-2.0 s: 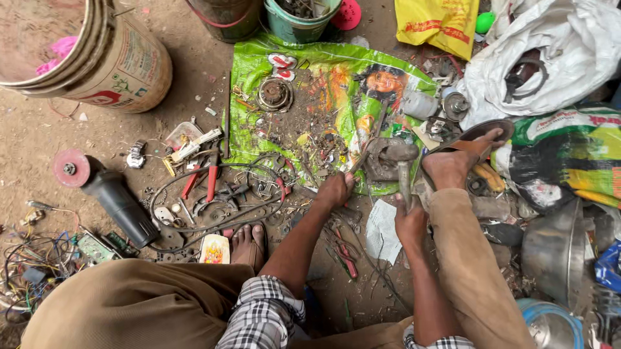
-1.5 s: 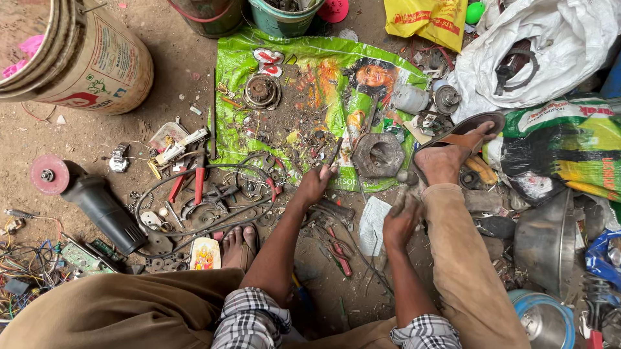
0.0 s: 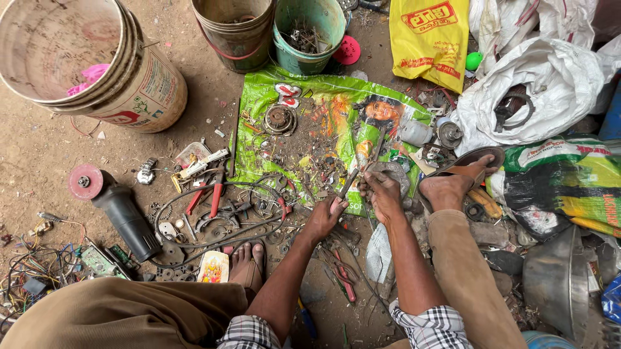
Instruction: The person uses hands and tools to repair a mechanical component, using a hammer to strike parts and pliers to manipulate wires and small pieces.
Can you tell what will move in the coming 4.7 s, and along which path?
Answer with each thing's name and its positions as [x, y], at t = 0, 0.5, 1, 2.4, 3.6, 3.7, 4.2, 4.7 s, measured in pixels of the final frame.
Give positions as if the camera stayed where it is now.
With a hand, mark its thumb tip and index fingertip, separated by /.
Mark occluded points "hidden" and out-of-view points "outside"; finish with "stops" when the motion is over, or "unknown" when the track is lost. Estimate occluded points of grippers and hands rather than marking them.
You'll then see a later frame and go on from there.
hammer with wooden handle: [391, 273] [391, 273] hidden [410, 224] [386, 204] [376, 201] [383, 196] [387, 192]
pink-handled pliers: [344, 189] [345, 190] [302, 190] [351, 197] [348, 196] stops
left hand: [346, 203]/[340, 200] [346, 205]/[335, 197] [317, 195]/[316, 204] [353, 205]/[344, 213] [349, 204]/[341, 212] stops
right hand: [368, 175]/[365, 173] [366, 178]/[365, 176] [306, 142]/[307, 144] [401, 235]/[412, 237] [382, 211]/[393, 194] [378, 212]/[389, 194] [381, 207]/[391, 192] [382, 206]/[391, 191]

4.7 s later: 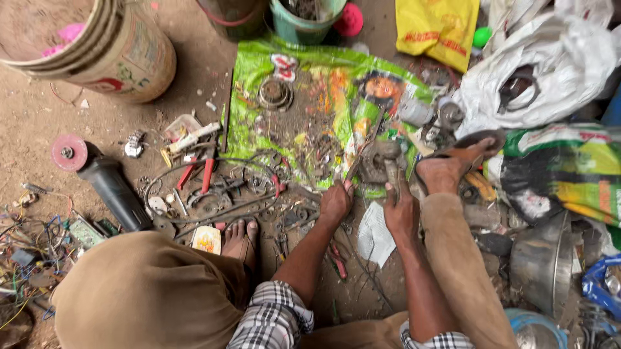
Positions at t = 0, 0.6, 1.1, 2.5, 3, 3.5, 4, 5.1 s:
hammer with wooden handle: [392, 173] [388, 183] [386, 237] [377, 258] stops
pink-handled pliers: [351, 173] [350, 176] [337, 180] [347, 186] [339, 210] [313, 213] stops
small metal component: [364, 148] [363, 152] [342, 156] [361, 161] hidden hidden hidden hidden
left hand: [351, 186]/[339, 191] [350, 185]/[340, 187] [340, 185]/[330, 187] [351, 202]/[348, 204] [347, 206]/[339, 208] [263, 105]/[270, 103] outside [242, 177]/[240, 170]
right hand: [385, 187]/[395, 171] [382, 195]/[392, 182] [390, 216]/[402, 213] [361, 171]/[360, 157] [374, 187]/[373, 179] [349, 175]/[351, 161] [356, 158]/[356, 151] [327, 116]/[325, 112]

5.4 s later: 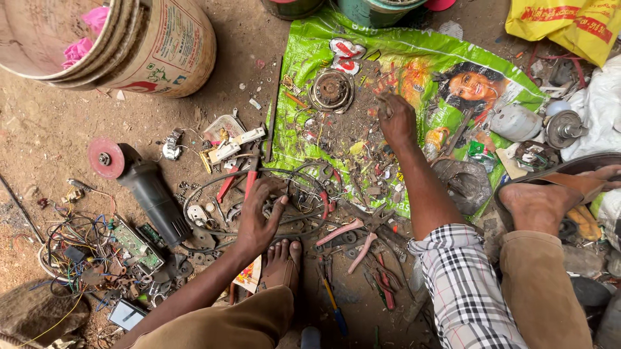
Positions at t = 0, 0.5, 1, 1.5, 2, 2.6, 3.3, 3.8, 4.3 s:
left hand: [284, 201]/[282, 190] [293, 199]/[291, 188] [292, 202]/[290, 190] [291, 204]/[290, 191] [298, 205]/[299, 194] [298, 210]/[308, 210] [302, 220]/[310, 217] [311, 216]/[319, 214] [314, 217]/[319, 211]
right hand: [381, 110]/[381, 100] [357, 97]/[358, 91] [337, 96]/[338, 92] [341, 94]/[341, 89] [350, 155]/[342, 142] [392, 129]/[389, 121] [432, 104]/[432, 98] [533, 154]/[529, 153] outside

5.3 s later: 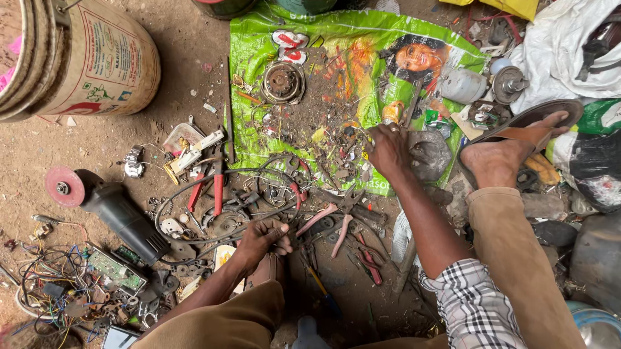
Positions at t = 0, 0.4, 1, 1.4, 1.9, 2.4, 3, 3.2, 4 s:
left hand: [285, 227]/[286, 231] [286, 228]/[287, 233] [283, 226]/[285, 231] [282, 227]/[283, 233] [278, 229]/[280, 236] [278, 230]/[281, 235] [282, 258]/[285, 264] [282, 262]/[283, 268] [282, 263]/[282, 271]
right hand: [368, 143]/[369, 131] [361, 143]/[361, 131] [368, 160]/[366, 147] [322, 118]/[319, 110] [297, 87]/[296, 82] [311, 91]/[312, 83] [355, 143]/[353, 135] [338, 148]/[337, 136] [332, 150]/[330, 147]

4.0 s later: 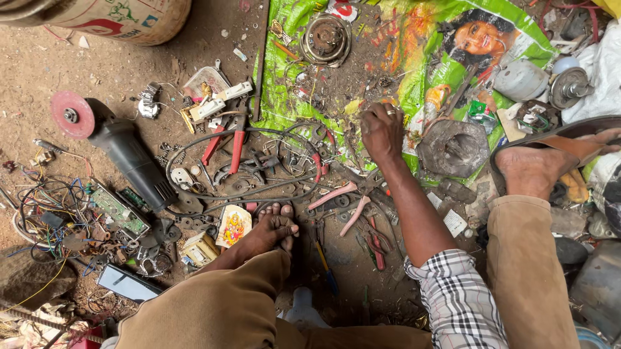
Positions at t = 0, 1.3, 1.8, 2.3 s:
left hand: [293, 231]/[292, 238] [297, 230]/[297, 235] [302, 225]/[301, 229] [292, 225]/[291, 228]
right hand: [362, 121]/[361, 117] [403, 110]/[404, 104] outside [489, 132]/[493, 120]

